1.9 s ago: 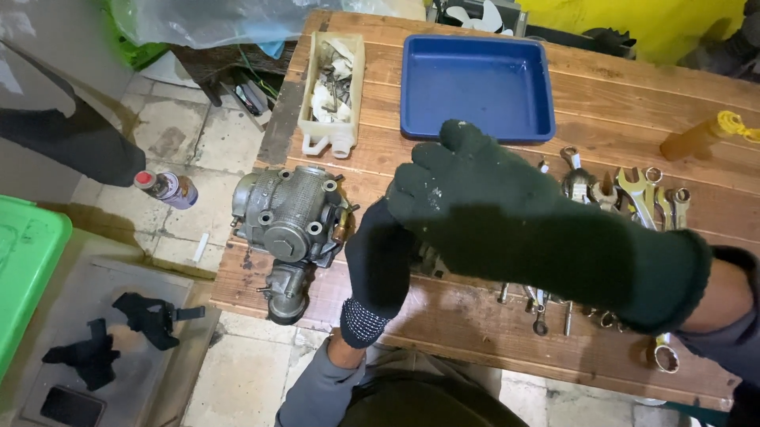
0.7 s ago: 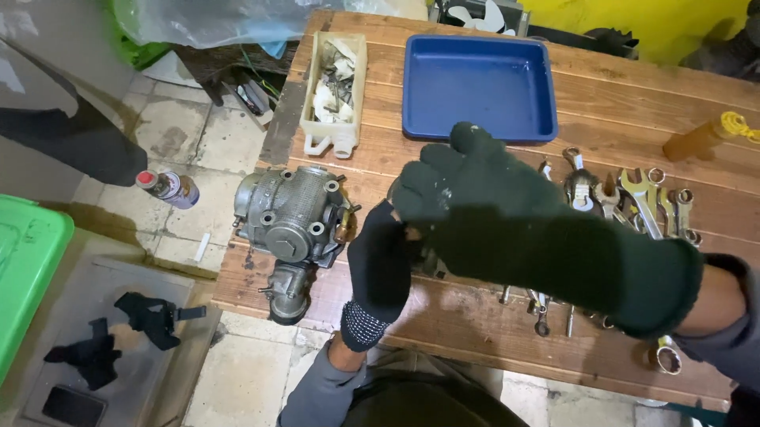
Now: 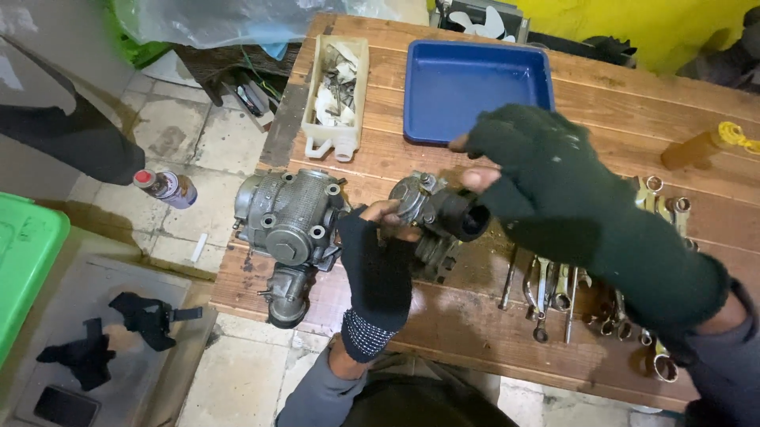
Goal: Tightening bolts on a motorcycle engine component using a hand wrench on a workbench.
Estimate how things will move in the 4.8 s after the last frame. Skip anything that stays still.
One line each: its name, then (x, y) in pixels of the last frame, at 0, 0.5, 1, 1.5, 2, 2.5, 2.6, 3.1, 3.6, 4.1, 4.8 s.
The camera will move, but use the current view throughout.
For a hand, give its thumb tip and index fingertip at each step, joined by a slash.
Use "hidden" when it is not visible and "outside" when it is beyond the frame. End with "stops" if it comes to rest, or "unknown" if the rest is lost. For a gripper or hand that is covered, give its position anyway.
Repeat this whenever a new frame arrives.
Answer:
left hand: (412, 224)/(406, 203) (435, 211)/(437, 229) (431, 216)/(429, 214) (437, 212)/(434, 219) (419, 217)/(429, 213) (430, 212)/(432, 215) (432, 209)/(435, 214) (421, 215)/(429, 208) (432, 215)/(430, 217) (434, 215)/(434, 219) (431, 217)/(435, 213)
right hand: (474, 170)/(468, 167) (486, 212)/(463, 178) (498, 218)/(472, 174) (504, 225)/(481, 172) (514, 222)/(484, 172) (462, 249)/(489, 176) (471, 235)/(494, 182) (467, 231)/(479, 190) (461, 234)/(473, 191) stops

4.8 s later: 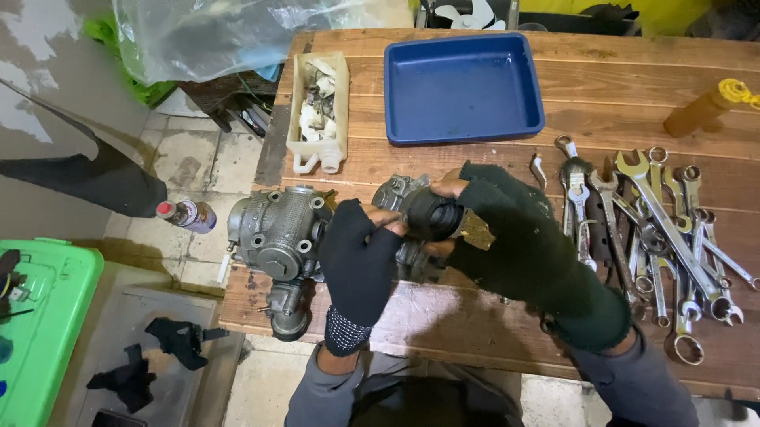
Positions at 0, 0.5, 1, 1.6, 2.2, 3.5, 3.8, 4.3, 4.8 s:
small silver open-end wrench: hidden hidden hidden (547, 265) (547, 265) (545, 250) (543, 243) (543, 240) (551, 232)
right hand: (422, 241)/(424, 196) (423, 231)/(416, 206) (441, 249)/(438, 194) (582, 177)/(574, 153) (557, 265)/(561, 273) (535, 263)/(548, 264) (533, 251)/(543, 252) (538, 252)/(548, 239) (535, 250)/(546, 239)

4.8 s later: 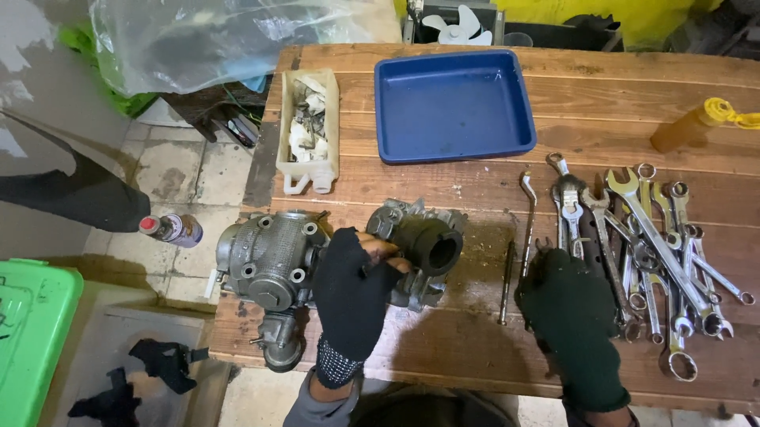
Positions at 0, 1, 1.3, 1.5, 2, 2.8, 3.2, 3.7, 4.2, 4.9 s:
small silver open-end wrench: (550, 259) (576, 244) (483, 206) (422, 181) (387, 198) (385, 205) (399, 210) (394, 196) (384, 200) (406, 191)
left hand: (395, 251)/(395, 251) (393, 257)/(395, 252) (366, 244)/(371, 219) (364, 235)/(373, 206) (373, 237)/(379, 216) (402, 256)/(389, 219) (406, 259)/(387, 216) (397, 259)/(393, 217) (404, 256)/(385, 216) (403, 256)/(384, 214)
right hand: (533, 273)/(543, 261) (595, 247)/(581, 242) (531, 197)/(494, 195) (468, 171)/(425, 173) (429, 162)/(386, 188) (430, 162)/(384, 193) (438, 200)/(407, 204) (441, 167)/(405, 187) (423, 160)/(383, 187) (449, 171)/(406, 183)

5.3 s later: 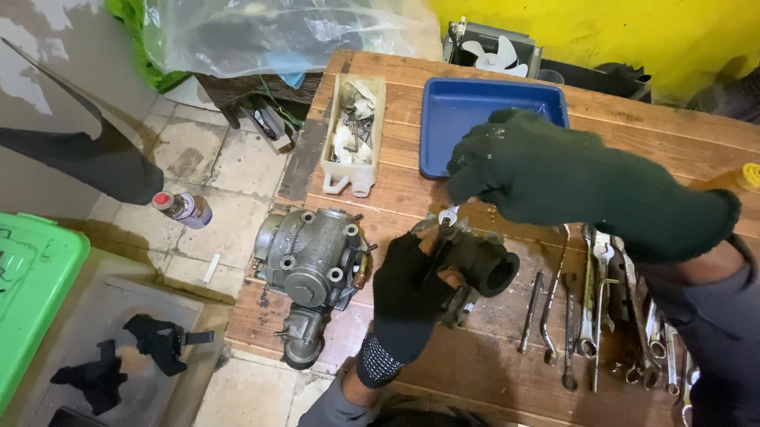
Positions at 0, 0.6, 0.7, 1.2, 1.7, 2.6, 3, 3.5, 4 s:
right hand: (493, 178)/(450, 199) (506, 225)/(467, 219) (520, 234)/(469, 222) (499, 181)/(447, 201) (493, 201)/(458, 211) (483, 185)/(443, 204) (511, 236)/(481, 236) (498, 185)/(451, 202) (483, 183)/(441, 201)

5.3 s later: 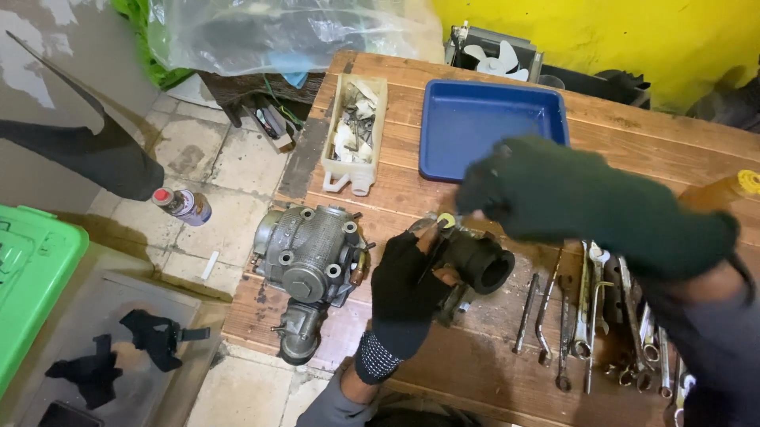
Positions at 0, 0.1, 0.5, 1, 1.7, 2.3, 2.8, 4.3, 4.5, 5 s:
right hand: (492, 204)/(461, 216) (505, 233)/(482, 235) (502, 192)/(459, 202) (480, 183)/(438, 204) (502, 187)/(459, 199) (476, 178)/(438, 199) (486, 176)/(439, 199) (486, 190)/(440, 201) (502, 228)/(484, 234) (497, 180)/(447, 196)

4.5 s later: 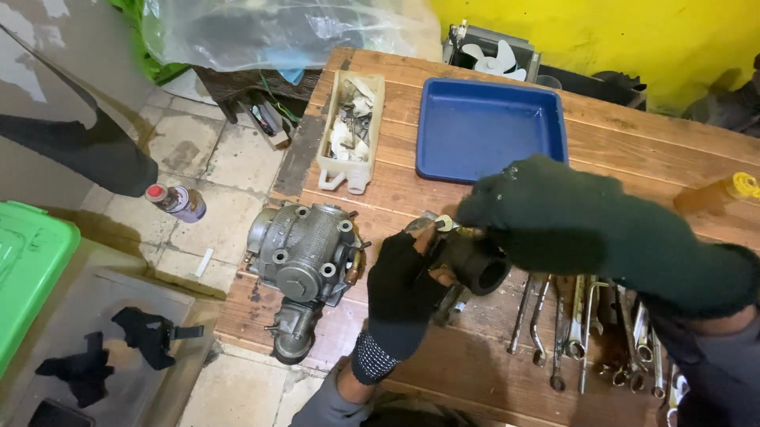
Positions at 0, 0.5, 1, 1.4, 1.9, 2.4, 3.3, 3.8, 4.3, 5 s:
small silver open-end wrench: (454, 222) (451, 209) (441, 212) (459, 206) (446, 207) (446, 213) (444, 211) (448, 215) (455, 207) (443, 213)
right hand: (498, 229)/(480, 234) (493, 180)/(443, 196) (480, 178)/(432, 204) (496, 200)/(460, 203) (490, 180)/(439, 201) (487, 190)/(438, 203) (478, 182)/(433, 200) (489, 197)/(443, 205) (492, 182)/(448, 196) (474, 185)/(434, 205)

